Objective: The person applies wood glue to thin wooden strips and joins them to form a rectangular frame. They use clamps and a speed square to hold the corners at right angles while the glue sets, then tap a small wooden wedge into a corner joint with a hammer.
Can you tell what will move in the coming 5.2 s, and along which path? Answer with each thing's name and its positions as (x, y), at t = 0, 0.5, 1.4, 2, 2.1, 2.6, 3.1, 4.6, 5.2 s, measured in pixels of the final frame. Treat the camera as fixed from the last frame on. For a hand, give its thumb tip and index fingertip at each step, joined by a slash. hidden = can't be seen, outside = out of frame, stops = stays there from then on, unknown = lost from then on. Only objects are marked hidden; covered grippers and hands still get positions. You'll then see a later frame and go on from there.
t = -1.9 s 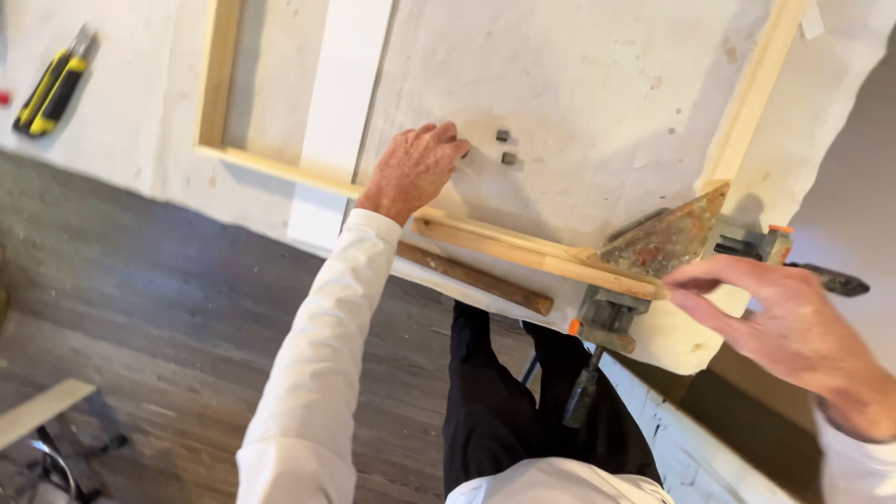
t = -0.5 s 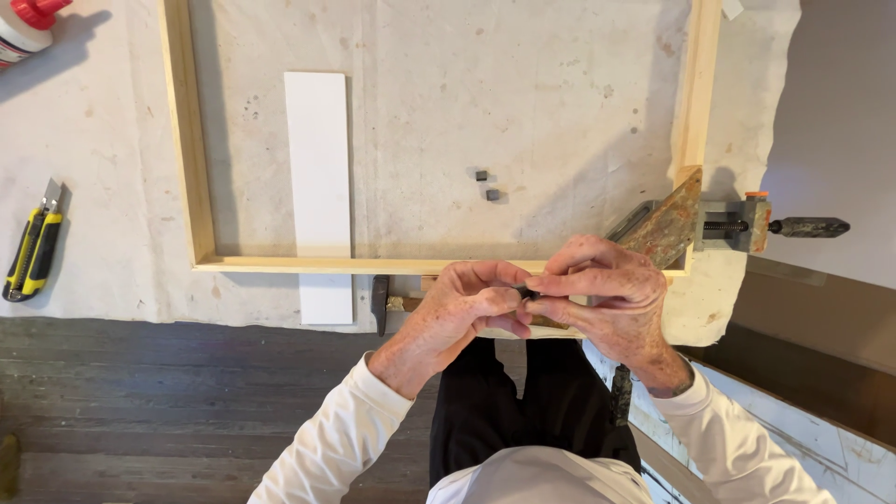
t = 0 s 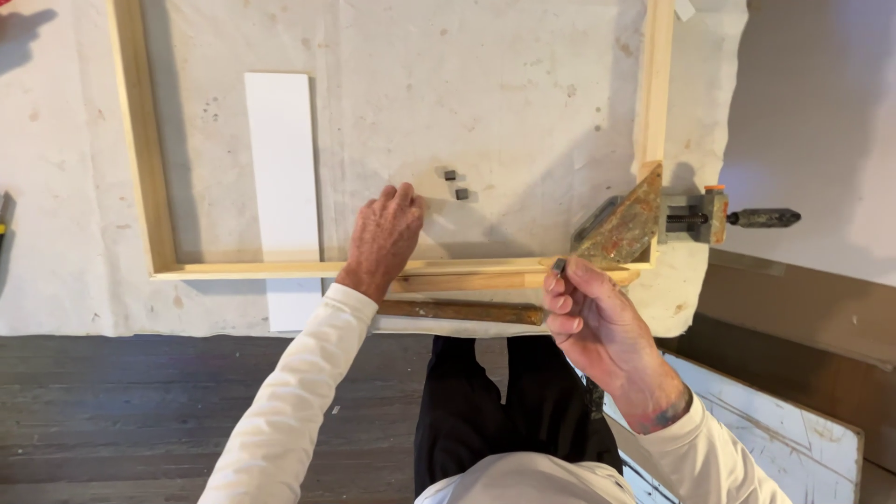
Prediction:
wooden-handled hammer: (441, 311) (441, 311) (675, 341) (770, 228) (767, 230) (746, 222) (825, 236) (758, 337) (862, 374)
small metal wedge nail: (559, 266) (519, 322) (613, 278) (656, 257) stops
small metal wedge nail: (448, 238) (417, 205) stops
left hand: (408, 218)/(412, 214) (510, 330)/(513, 311) (622, 403)/(631, 409) (646, 260)/(652, 265) (644, 259)/(648, 261) (645, 262)/(649, 263) (640, 261)/(652, 269) (638, 268)/(649, 272) (646, 266)/(650, 262)
right hand: (572, 264)/(560, 274) (524, 331)/(524, 322) (642, 375)/(600, 336) (668, 254)/(704, 252) (665, 252)/(701, 248) (657, 254)/(690, 245) (757, 300)/(758, 292) (749, 385)/(753, 343) (804, 393)/(782, 372)

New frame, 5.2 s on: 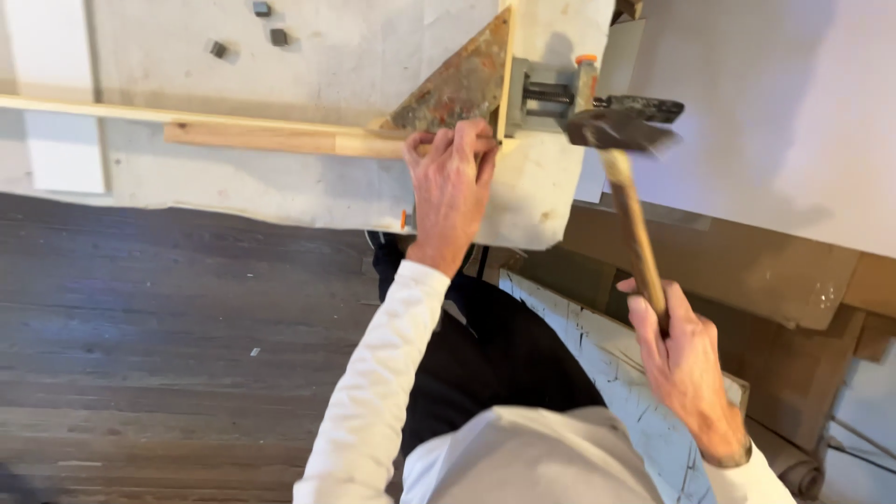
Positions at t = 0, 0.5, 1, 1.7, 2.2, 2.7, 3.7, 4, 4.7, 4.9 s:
wooden-handled hammer: (633, 224) (642, 242) (558, 221) (557, 212) (648, 205) (559, 214) (564, 199) (563, 213) (669, 261) (512, 251)
left hand: (493, 154)/(485, 141) (488, 182)/(472, 74) (490, 174)/(481, 70) (487, 171)/(482, 69) (481, 166)/(482, 70) (485, 171)/(480, 70) (485, 169)/(482, 70) (487, 167)/(482, 67) (514, 230)/(544, 185) (439, 320)/(433, 323)
right hand: (640, 307)/(629, 289) (638, 334)/(642, 335) (595, 297)/(601, 299) (592, 292)/(597, 294) (621, 294)/(622, 293) (596, 281)/(607, 283) (597, 283)/(609, 294) (600, 285)/(606, 287) (665, 339)/(647, 344) (548, 323)/(538, 286)

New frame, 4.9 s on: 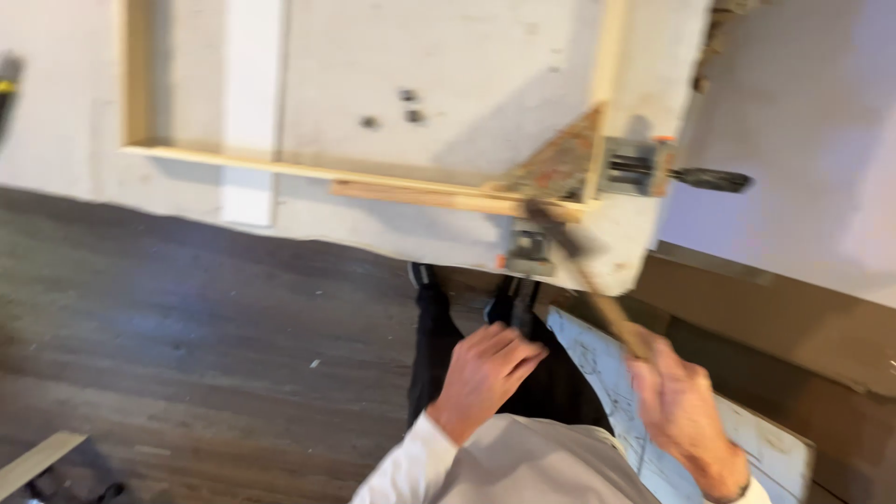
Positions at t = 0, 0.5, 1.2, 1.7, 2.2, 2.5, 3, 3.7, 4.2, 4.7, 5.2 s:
wooden-handled hammer: (599, 297) (367, 229) (384, 224) stops
paint-stained triangular square: (563, 162) (563, 162) (563, 162) (563, 162) (563, 162) (563, 162) (563, 162) (563, 162) (563, 162) (563, 162) (578, 142)
black clamp screw handle: (714, 179) (714, 179) (702, 192) (693, 182) (692, 189) (716, 184) (717, 184) (707, 184) (714, 177) (716, 180) (724, 170)
black clamp screw handle: (522, 311) (522, 311) (515, 333) (520, 312) (524, 318) (520, 324) (517, 340) (515, 335) stops
left hand: (537, 350)/(532, 352) (335, 352)/(338, 380) (538, 331)/(528, 333) (543, 314)/(522, 328) (550, 325)/(518, 337) (539, 332)/(523, 320) (509, 334)/(532, 342) (531, 347)/(506, 342) (525, 347)/(511, 340) (569, 221)/(541, 175) (586, 179)/(560, 89)
right hand: (630, 361)/(619, 329) (418, 255)/(420, 228) (683, 217)/(712, 197) (679, 201)/(704, 202) (679, 189)/(699, 185) (716, 151)/(702, 205) (719, 195)/(726, 180) (728, 191)/(723, 179) (713, 197)/(725, 181) (728, 174)/(718, 173) (736, 170)/(738, 158)

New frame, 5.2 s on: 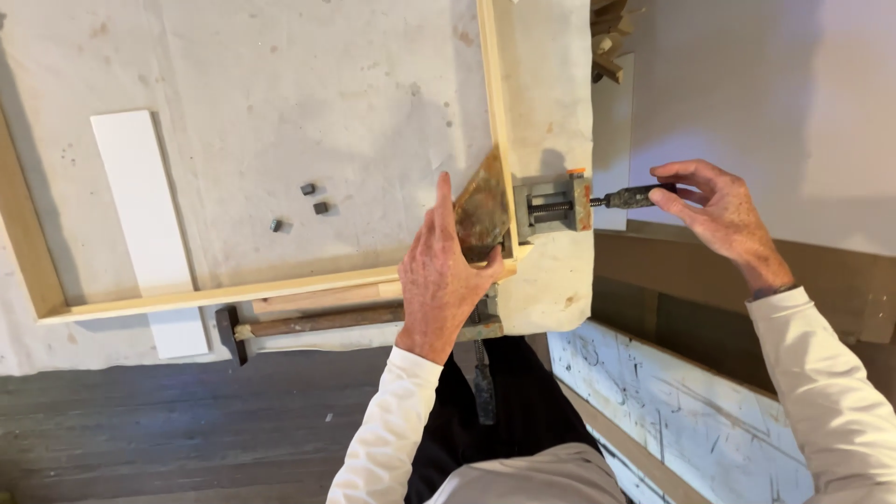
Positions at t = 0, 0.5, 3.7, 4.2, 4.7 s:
rectangular wooden frame: (280, 288) (280, 288) (181, 315) (254, 300) outside
paint-stained triangular square: (482, 210) (367, 181) stops
left hand: (499, 248)/(440, 173) (403, 245)/(383, 219) (142, 310)/(170, 318) (139, 301)/(167, 309) outside
right hand: (654, 192)/(654, 176) (550, 136)/(551, 116) unknown

